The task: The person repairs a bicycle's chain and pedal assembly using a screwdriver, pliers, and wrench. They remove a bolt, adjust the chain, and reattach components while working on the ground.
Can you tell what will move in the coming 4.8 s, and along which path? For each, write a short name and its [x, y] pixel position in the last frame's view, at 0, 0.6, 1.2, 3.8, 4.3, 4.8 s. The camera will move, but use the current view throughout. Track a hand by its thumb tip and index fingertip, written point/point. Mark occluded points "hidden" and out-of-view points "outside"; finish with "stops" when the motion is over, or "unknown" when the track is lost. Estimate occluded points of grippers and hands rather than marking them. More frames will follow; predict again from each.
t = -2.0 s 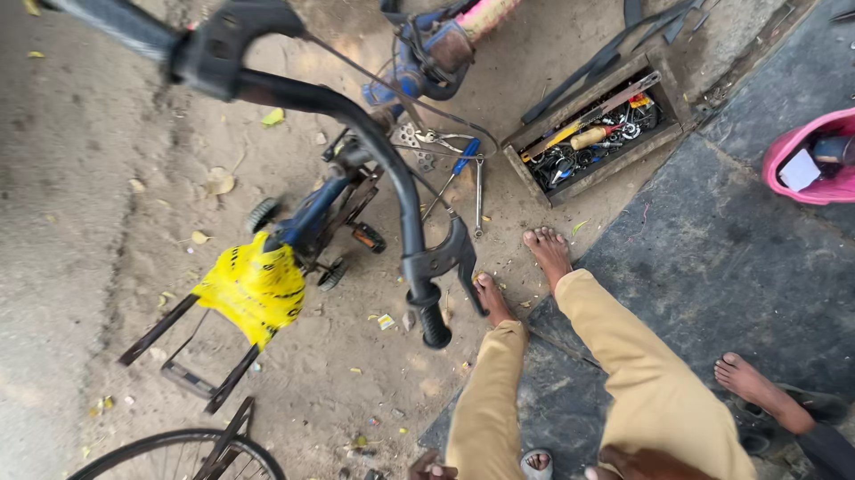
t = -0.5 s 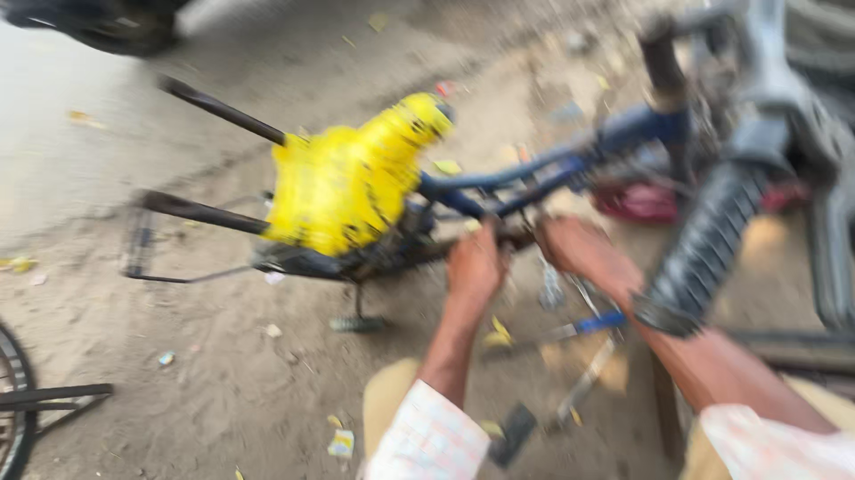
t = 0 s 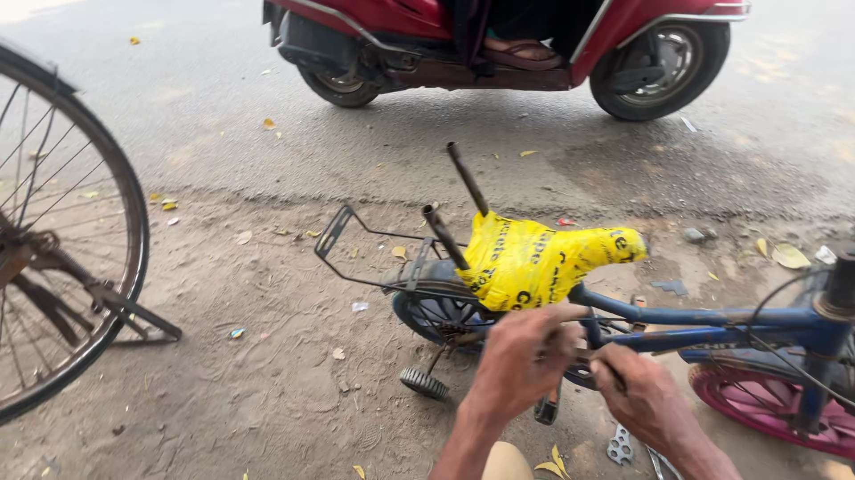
left hand: [563, 336]/[568, 314] [435, 204]/[461, 230] [431, 248]/[457, 282] [672, 336]/[650, 312] outside/[780, 456] [749, 464]/[741, 444]
right hand: [601, 371]/[603, 370] [454, 87]/[458, 106] [365, 111]/[371, 116] outside outside outside

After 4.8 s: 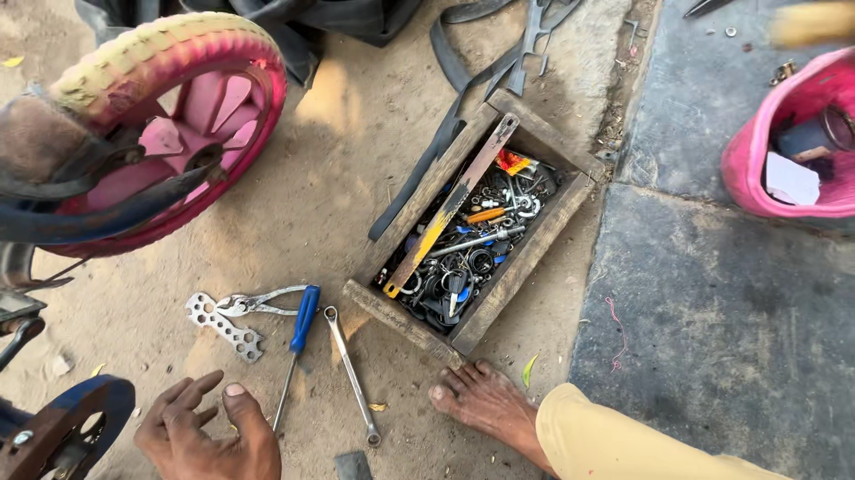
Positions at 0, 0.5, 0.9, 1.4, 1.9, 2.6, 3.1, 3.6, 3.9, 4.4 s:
rusty yellow hacksaw blade: [452, 204] [452, 204] [474, 200] [473, 233] [490, 244] [395, 388] stops
left hand: [234, 384]/[212, 375] [285, 377]/[278, 368] [286, 380]/[278, 374] [302, 379]/[294, 369] [304, 379]/[296, 368] [309, 374]/[302, 362] outside outside outside outside
right hand: [446, 400]/[451, 374] [457, 401]/[449, 389] [458, 405]/[454, 388] [453, 407]/[452, 389] [457, 405]/[450, 389] [480, 179]/[483, 173] [378, 344]/[368, 325] outside outside outside/[8, 445]

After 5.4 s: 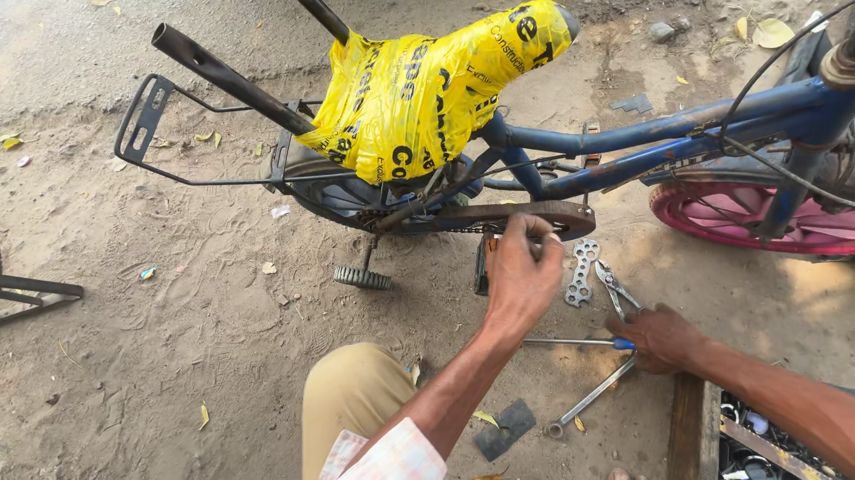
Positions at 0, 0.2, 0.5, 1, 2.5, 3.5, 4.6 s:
blue-handled screwdriver: [604, 343] [701, 285] [768, 234] [763, 210] [756, 199] [748, 202] [745, 208]
left hand: [555, 239]/[546, 227] [581, 243]/[552, 191] [601, 222]/[571, 192] [590, 214]/[574, 196] stops
right hand: [640, 348]/[626, 331] [711, 298]/[706, 280] [640, 424]/[644, 403] [600, 479]/[611, 453] [600, 461]/[620, 440] [601, 474]/[614, 455] [598, 479]/[620, 459]

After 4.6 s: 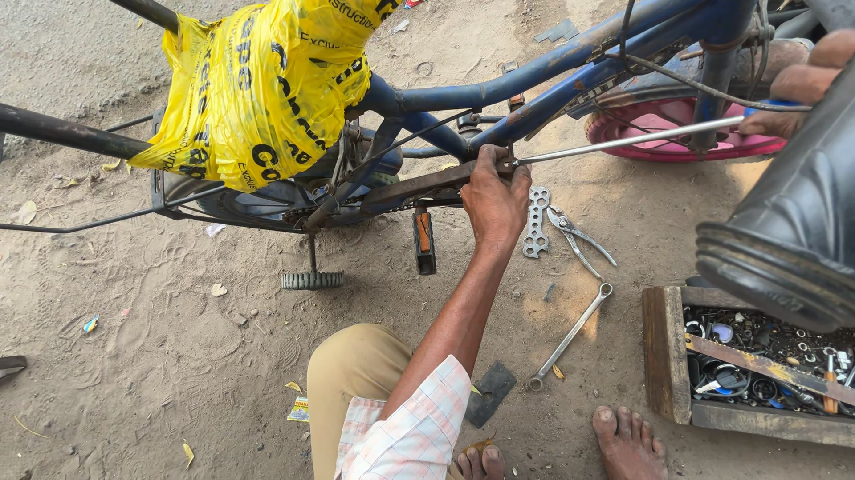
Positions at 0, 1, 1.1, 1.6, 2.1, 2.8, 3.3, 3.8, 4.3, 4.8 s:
blue-handled screwdriver: [688, 129] [688, 131] [682, 136] [673, 263] [560, 379] stops
left hand: [523, 167]/[511, 159] [523, 169]/[512, 162] [523, 170]/[512, 163] [511, 197]/[498, 162] [466, 186]/[457, 152] [465, 187]/[459, 161] [466, 186]/[459, 165] [463, 183]/[454, 162] [458, 183]/[453, 169] [456, 186]/[453, 168]
right hand: [591, 422]/[610, 398] [594, 429]/[608, 400] [593, 437]/[603, 403] [602, 424]/[611, 389] [536, 150]/[544, 163] [536, 147]/[535, 152] [525, 147]/[532, 146] [522, 134]/[533, 162] [523, 149]/[529, 150] [522, 139]/[526, 151]

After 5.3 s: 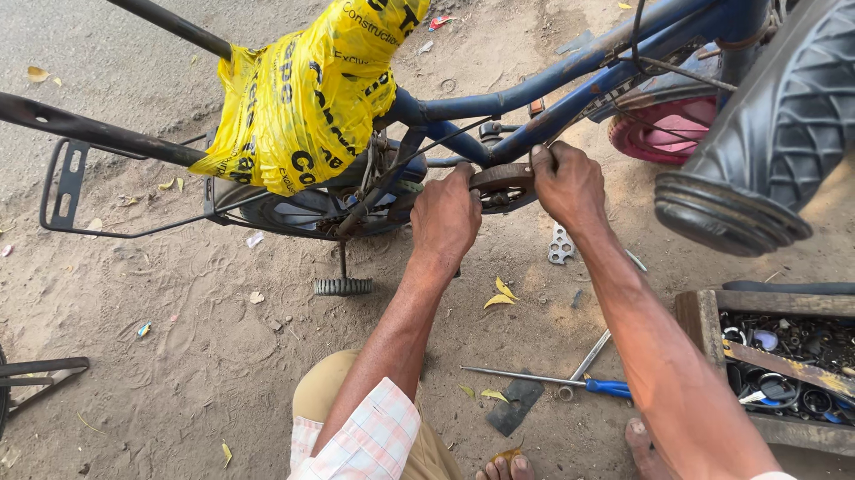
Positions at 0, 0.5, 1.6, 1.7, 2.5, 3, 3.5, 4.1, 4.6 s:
right hand: [539, 146]/[542, 175] [535, 148]/[544, 155] [539, 153]/[548, 180] [531, 155]/[544, 176] [536, 142]/[541, 177] [540, 155]/[547, 162] [533, 148]/[541, 174] [539, 143]/[540, 174] [528, 149]/[537, 152]

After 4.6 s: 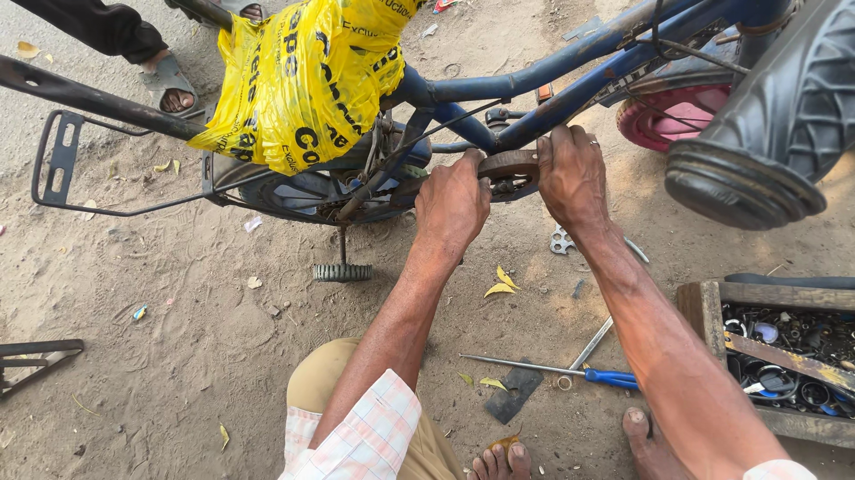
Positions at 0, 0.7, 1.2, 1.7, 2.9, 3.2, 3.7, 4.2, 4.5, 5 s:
metal pliers: [632, 249] [601, 225] [633, 248] [628, 181] [587, 147] [584, 145] [588, 152] [609, 172] [625, 169] [587, 159]
left hand: [484, 184]/[481, 164] [501, 180]/[490, 155] [538, 176]/[521, 139] [538, 166]/[528, 150] [554, 160]/[533, 150] [548, 160]/[533, 150] [556, 165]/[533, 151] [555, 161]/[534, 144] [549, 160]/[534, 145] [556, 163]/[533, 142]
right hand: [540, 135]/[549, 138] [611, 241]/[620, 236] [630, 260]/[613, 233] [631, 220]/[624, 207] [623, 166]/[605, 161] [610, 162]/[614, 143] [617, 156]/[631, 149] [638, 214]/[612, 178] [631, 224]/[633, 209] [627, 186]/[603, 167]

